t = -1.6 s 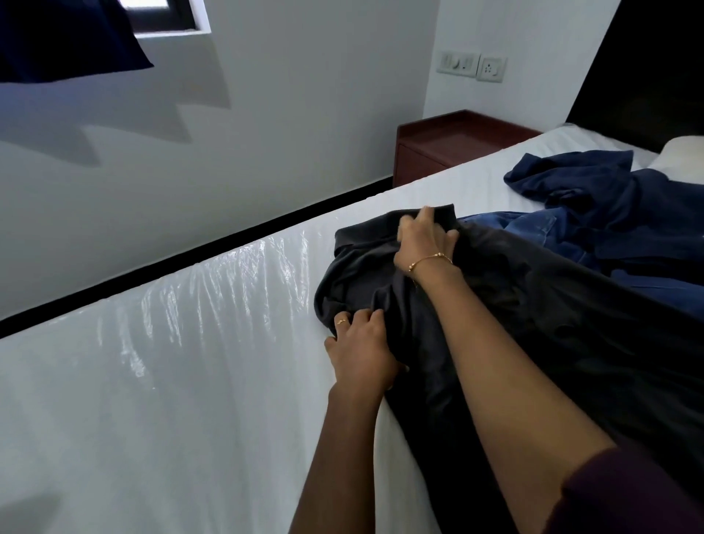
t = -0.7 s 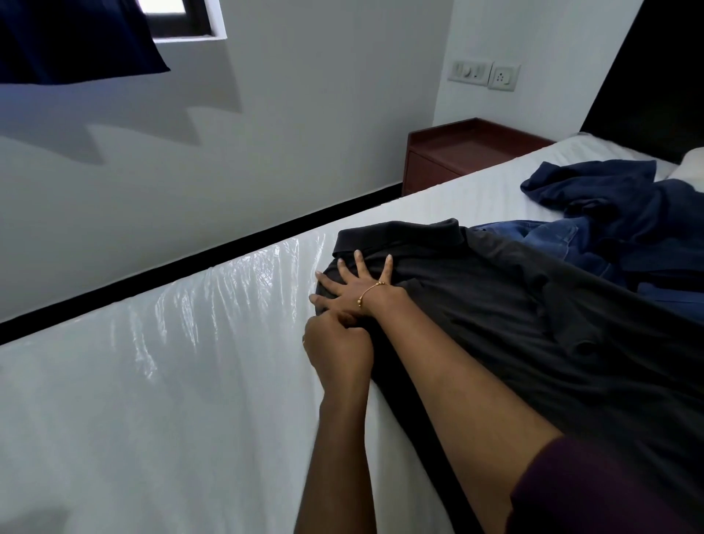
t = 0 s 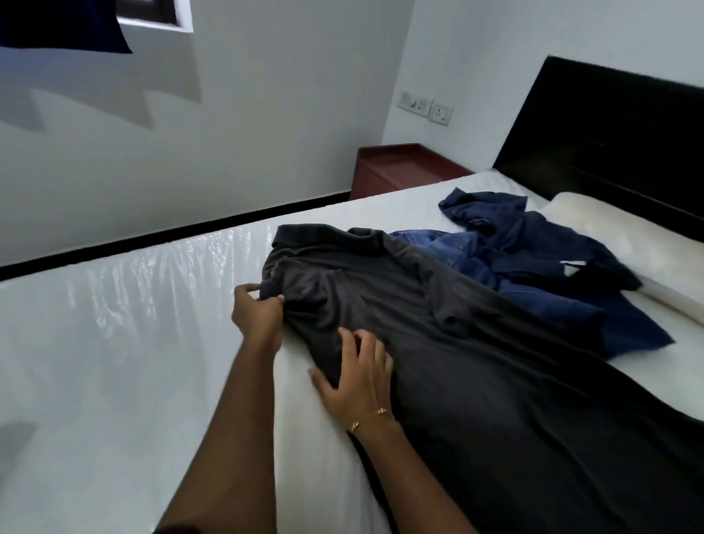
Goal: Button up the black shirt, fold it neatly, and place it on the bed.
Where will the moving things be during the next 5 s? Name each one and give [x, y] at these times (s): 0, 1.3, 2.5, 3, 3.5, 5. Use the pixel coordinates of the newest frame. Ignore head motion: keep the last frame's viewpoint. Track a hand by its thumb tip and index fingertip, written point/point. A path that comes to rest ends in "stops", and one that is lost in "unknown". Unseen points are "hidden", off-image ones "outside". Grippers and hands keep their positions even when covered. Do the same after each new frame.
black polo shirt: [462, 369] [415, 398] [424, 369] [457, 409] [448, 428] [428, 416]
left hand: [280, 298]/[265, 287] [191, 275]/[189, 267] [204, 281]/[199, 280] [358, 380]/[341, 362] [333, 376]/[329, 366] [422, 409]/[416, 397]
right hand: [313, 369]/[340, 343] [263, 336]/[279, 314] [345, 307]/[351, 304] [375, 396]/[380, 398] outside/[401, 532] outside

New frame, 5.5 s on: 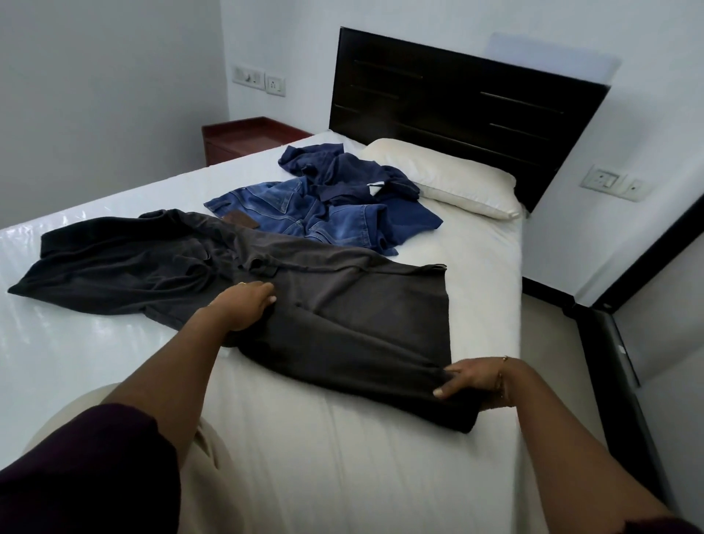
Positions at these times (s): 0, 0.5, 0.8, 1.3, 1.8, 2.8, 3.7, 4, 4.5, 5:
black polo shirt: [269, 292] [259, 289] [269, 285] [257, 291] [266, 291] [281, 328] [281, 325] [271, 321] [265, 326] [279, 322]
left hand: [272, 294]/[263, 299] [272, 287]/[257, 277] [286, 300]/[275, 282] [364, 381]/[377, 330] [411, 408]/[416, 376] [426, 381]/[426, 376] [197, 263]/[199, 262] [188, 251]/[182, 234] [216, 243]/[193, 231] [227, 240]/[214, 219]
right hand: [432, 399]/[426, 392] [428, 394]/[431, 371] [431, 391]/[440, 384] [472, 366]/[469, 376] [443, 353]/[476, 366] [433, 339]/[431, 341] [280, 290]/[264, 278] [296, 248]/[290, 238] [259, 231]/[263, 228] [269, 221]/[252, 196]

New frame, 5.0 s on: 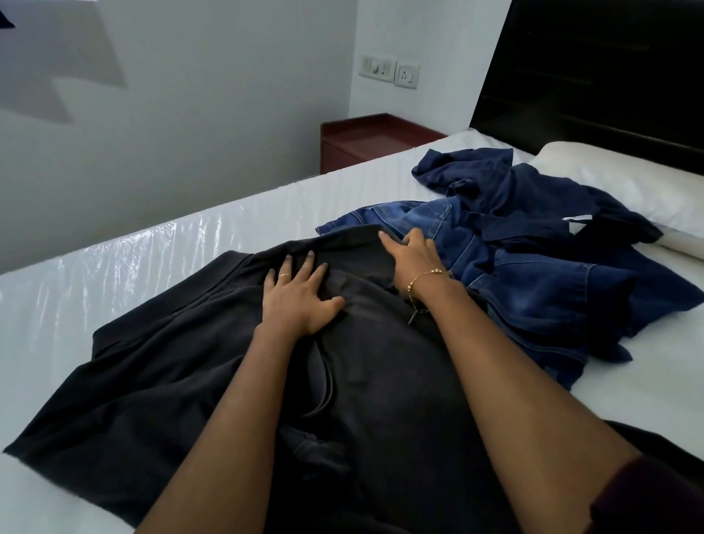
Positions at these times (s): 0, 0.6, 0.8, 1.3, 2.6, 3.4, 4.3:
black polo shirt: [401, 440] [395, 420] [401, 420] [403, 414] [431, 419] [422, 424] [423, 480]
left hand: [340, 291]/[326, 255] [354, 278]/[326, 243] [356, 280]/[320, 242] [357, 279]/[318, 241] [298, 253]/[307, 260] [303, 269]/[285, 266] [279, 337]/[242, 328]
right hand: [403, 266]/[382, 224] [401, 224]/[408, 216] [390, 236]/[400, 234] [442, 197]/[440, 188] [335, 294]/[333, 299] [316, 316]/[305, 321] [289, 441]/[301, 425]

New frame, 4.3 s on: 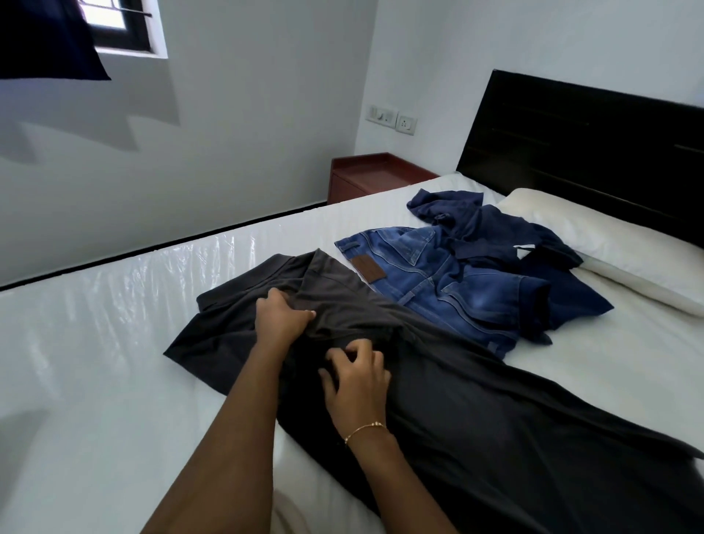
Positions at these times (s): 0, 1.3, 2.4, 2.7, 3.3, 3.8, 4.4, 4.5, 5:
black polo shirt: [407, 402] [398, 390] [420, 406] [422, 413] [428, 425] [432, 432] [401, 409] [402, 416] [408, 404]
left hand: [316, 310]/[289, 305] [319, 277]/[328, 274] [313, 317]/[314, 302] [300, 321]/[305, 323] [327, 312]/[324, 296] [361, 311]/[339, 302] [321, 241]/[312, 248] [318, 241]/[311, 250] [358, 267]/[348, 260]
right hand: [323, 373]/[331, 363] [353, 310]/[348, 290] [386, 332]/[380, 329] [365, 362]/[358, 373] [392, 382]/[382, 346] [399, 362]/[393, 373] [395, 304]/[400, 306] [392, 305]/[399, 308] [406, 318]/[410, 307]

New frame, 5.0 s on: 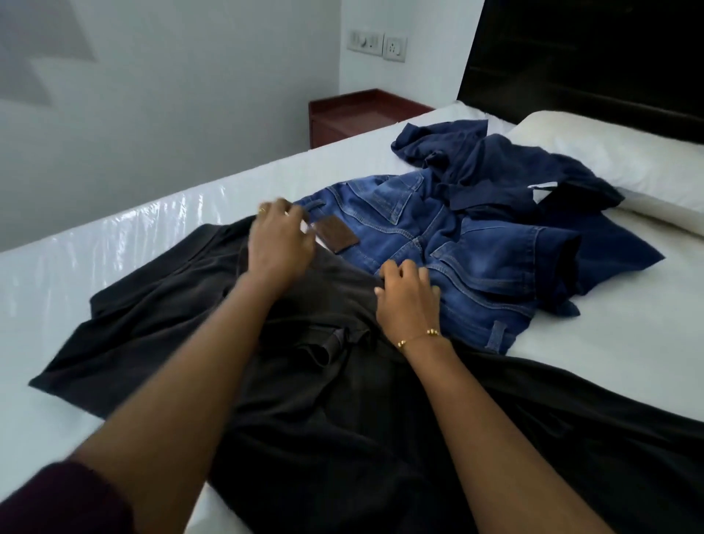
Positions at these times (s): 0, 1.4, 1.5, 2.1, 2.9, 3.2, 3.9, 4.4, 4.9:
black polo shirt: [385, 407] [415, 436] [418, 440] [404, 430] [406, 424] [408, 428] [387, 443] [388, 461] [396, 459]
left hand: [310, 228]/[298, 220] [457, 334]/[448, 324] [459, 337]/[450, 327] [426, 381]/[443, 357] [435, 370]/[459, 342] [439, 368]/[459, 338] [390, 374]/[424, 347] [451, 414]/[434, 380] outside/[557, 465]
right hand: [381, 293]/[385, 278] [564, 439]/[544, 423] [570, 417]/[562, 402] [637, 421]/[702, 439] outside/[689, 386] outside/[693, 406] outside outside outside

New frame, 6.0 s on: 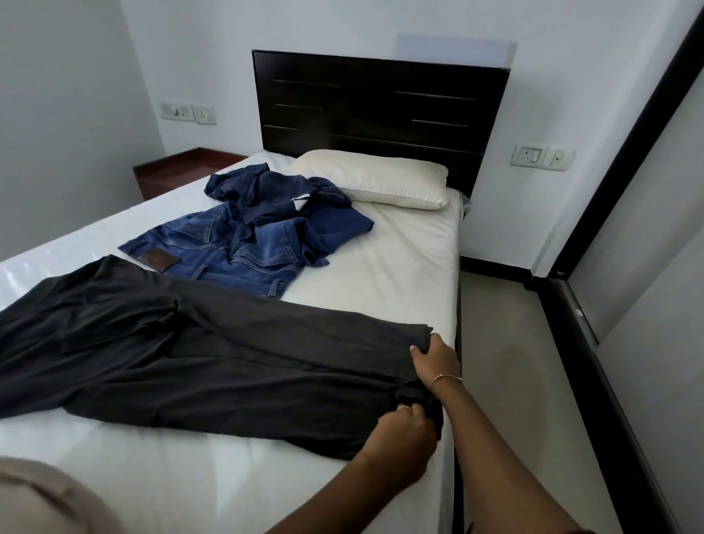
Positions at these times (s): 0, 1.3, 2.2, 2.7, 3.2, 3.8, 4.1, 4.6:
black polo shirt: [209, 352] [155, 359] [182, 360] [175, 371] [172, 370] [172, 365] [133, 361] [120, 374]
left hand: [427, 428]/[423, 412] [260, 351]/[254, 336] [347, 373]/[342, 385] [229, 353]/[230, 365] [226, 375]/[223, 346] [293, 393]/[289, 367] [204, 330]/[223, 307] [27, 359]/[53, 348]
right hand: [413, 345]/[422, 346] [272, 326]/[281, 309] [389, 308]/[383, 297] [270, 302]/[269, 295] [269, 328]/[284, 306] [305, 324]/[338, 313] [260, 270]/[271, 250] [80, 295]/[113, 275]

